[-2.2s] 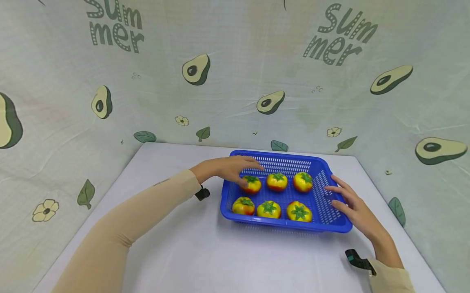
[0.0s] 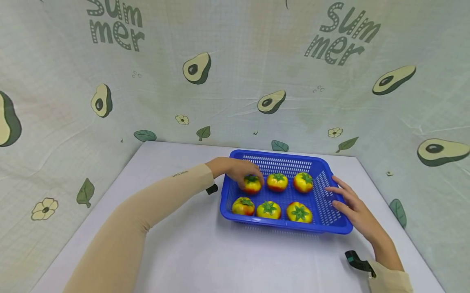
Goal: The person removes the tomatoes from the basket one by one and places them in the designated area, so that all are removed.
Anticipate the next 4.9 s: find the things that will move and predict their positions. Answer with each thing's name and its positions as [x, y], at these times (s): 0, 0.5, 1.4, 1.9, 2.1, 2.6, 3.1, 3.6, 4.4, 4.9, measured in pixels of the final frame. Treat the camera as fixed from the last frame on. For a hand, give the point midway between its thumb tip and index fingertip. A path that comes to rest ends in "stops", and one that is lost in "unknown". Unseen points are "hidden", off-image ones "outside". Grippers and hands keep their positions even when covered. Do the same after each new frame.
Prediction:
yellow-red tomato: [251, 184] [251, 184] [238, 156] [212, 151] [207, 153] [201, 157] [200, 160] [202, 163] [203, 165] [204, 166]
left hand: [256, 188] [256, 188] [242, 160] [215, 155] [209, 157] [203, 159] [202, 164] [203, 166] stops

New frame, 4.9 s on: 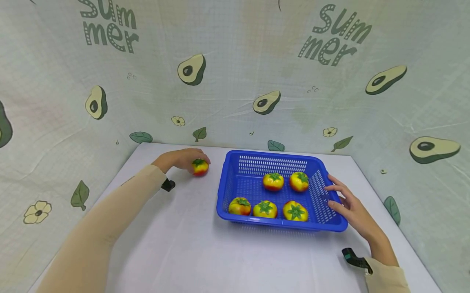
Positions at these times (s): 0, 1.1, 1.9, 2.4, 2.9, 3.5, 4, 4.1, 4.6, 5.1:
yellow-red tomato: [273, 181] [273, 181] [273, 181] [273, 181] [273, 181] [273, 181] [275, 182] [275, 182] [274, 181] [268, 172]
left hand: [200, 169] [204, 160] [243, 156] [268, 162] [282, 171] [283, 179] [281, 186] [280, 187] [279, 185] [273, 178]

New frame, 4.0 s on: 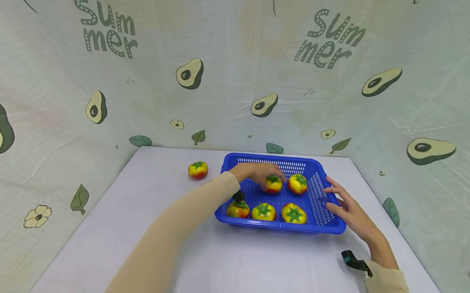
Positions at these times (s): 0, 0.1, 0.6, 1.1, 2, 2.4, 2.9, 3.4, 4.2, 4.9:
yellow-red tomato: [273, 184] [273, 184] [272, 183] [266, 175] [234, 156] [221, 156] [209, 155] [196, 154] [177, 162] [176, 166]
left hand: [279, 188] [278, 189] [277, 187] [270, 180] [238, 160] [224, 160] [211, 159] [197, 158] [178, 165] [177, 170]

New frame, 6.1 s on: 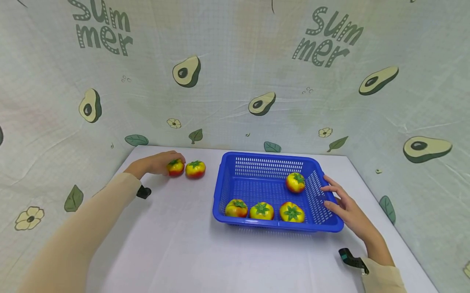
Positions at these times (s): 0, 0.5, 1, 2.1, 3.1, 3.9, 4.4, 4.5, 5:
left hand: [175, 170] [177, 166] [192, 159] [255, 161] [294, 180] [303, 187] [305, 188] stops

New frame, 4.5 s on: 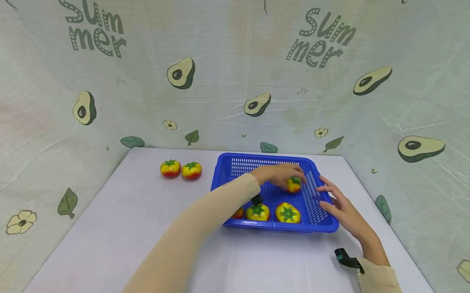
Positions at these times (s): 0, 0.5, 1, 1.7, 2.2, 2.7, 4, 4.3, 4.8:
yellow-red tomato: [294, 184] [292, 185] [291, 184] [278, 175] [260, 171] [238, 162] [181, 157] [167, 158] [151, 159]
left hand: [301, 188] [299, 191] [297, 189] [284, 183] [265, 177] [242, 168] [182, 162] [168, 161] [151, 163]

